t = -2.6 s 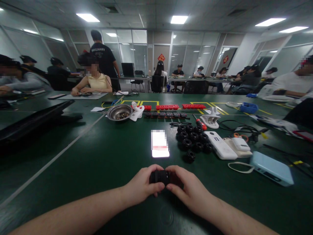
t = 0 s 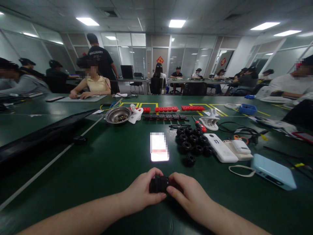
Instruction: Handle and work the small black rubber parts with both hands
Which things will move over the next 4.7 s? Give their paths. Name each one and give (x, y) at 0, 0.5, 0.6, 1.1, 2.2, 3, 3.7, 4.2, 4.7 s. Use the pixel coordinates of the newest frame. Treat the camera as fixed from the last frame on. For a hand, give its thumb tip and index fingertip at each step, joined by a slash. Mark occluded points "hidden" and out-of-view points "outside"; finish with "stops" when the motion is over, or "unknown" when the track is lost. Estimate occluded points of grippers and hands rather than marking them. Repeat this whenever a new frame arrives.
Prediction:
right hand: (168, 188)/(169, 190) (168, 187)/(168, 189) (168, 191)/(166, 184) (168, 190)/(166, 185) (169, 193)/(166, 182) (169, 190)/(167, 186) (169, 191)/(165, 181) (169, 190)/(166, 182) (168, 187)/(167, 184)

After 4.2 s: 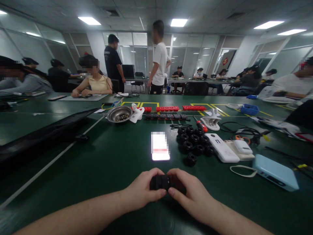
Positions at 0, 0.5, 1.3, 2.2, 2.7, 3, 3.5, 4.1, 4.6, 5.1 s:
right hand: (170, 188)/(167, 181) (169, 186)/(168, 183) (170, 192)/(166, 183) (169, 193)/(167, 184) (169, 187)/(168, 183) (170, 186)/(171, 191) (169, 186)/(168, 188) (170, 193)/(166, 182) stops

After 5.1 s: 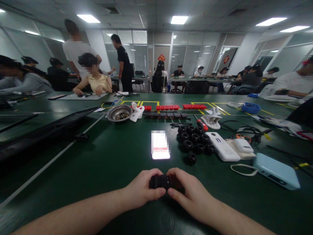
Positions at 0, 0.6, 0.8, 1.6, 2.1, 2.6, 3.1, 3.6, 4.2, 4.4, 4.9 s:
right hand: (170, 190)/(167, 181) (170, 183)/(169, 184) (170, 188)/(167, 183) (169, 185)/(170, 188) (169, 189)/(169, 186) (169, 188)/(168, 184) (169, 187)/(169, 187) (170, 187)/(167, 182) (169, 189)/(168, 182) (170, 185)/(170, 187) (169, 189)/(169, 185)

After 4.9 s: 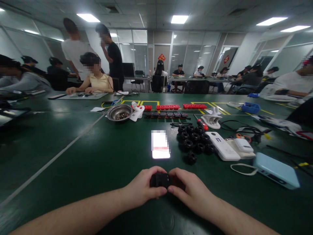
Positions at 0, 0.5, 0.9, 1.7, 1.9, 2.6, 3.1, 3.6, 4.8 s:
black cable gland: (161, 180) (160, 180) (161, 181) (161, 181) (161, 181) (161, 181) (161, 182) (161, 180) (208, 203)
left hand: (168, 190)/(166, 177) (168, 191)/(166, 179) (167, 192)/(167, 177) (167, 190)/(166, 179) (168, 192)/(167, 181) (167, 192)/(165, 181) (166, 194)/(166, 181) (168, 190)/(168, 178) (167, 229)/(169, 173)
right hand: (170, 188)/(169, 184) (170, 189)/(169, 184) (169, 186)/(171, 187) (170, 185)/(171, 186) (170, 188)/(169, 186) (169, 185)/(170, 186) (169, 183)/(171, 187) (169, 186)/(170, 188) (206, 208)/(203, 198)

